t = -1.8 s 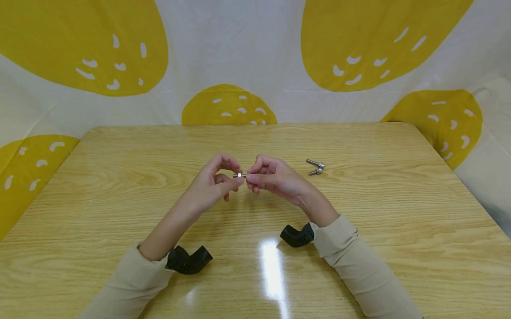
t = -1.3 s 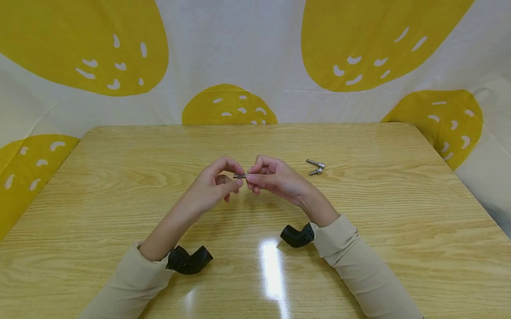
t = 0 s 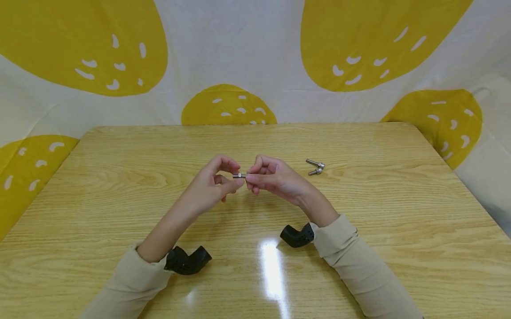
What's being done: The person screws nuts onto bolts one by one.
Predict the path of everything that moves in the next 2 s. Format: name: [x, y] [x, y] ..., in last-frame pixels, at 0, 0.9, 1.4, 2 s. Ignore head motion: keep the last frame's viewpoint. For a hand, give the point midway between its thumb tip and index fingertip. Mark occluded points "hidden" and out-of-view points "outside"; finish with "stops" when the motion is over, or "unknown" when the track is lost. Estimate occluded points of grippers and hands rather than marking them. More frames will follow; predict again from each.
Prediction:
silver bolt with nut: [241, 176] [242, 190] [227, 209] [242, 198]
left hand: [239, 175] [244, 190] [228, 189] [239, 203]
right hand: [251, 178] [247, 185] [250, 192] [243, 198]

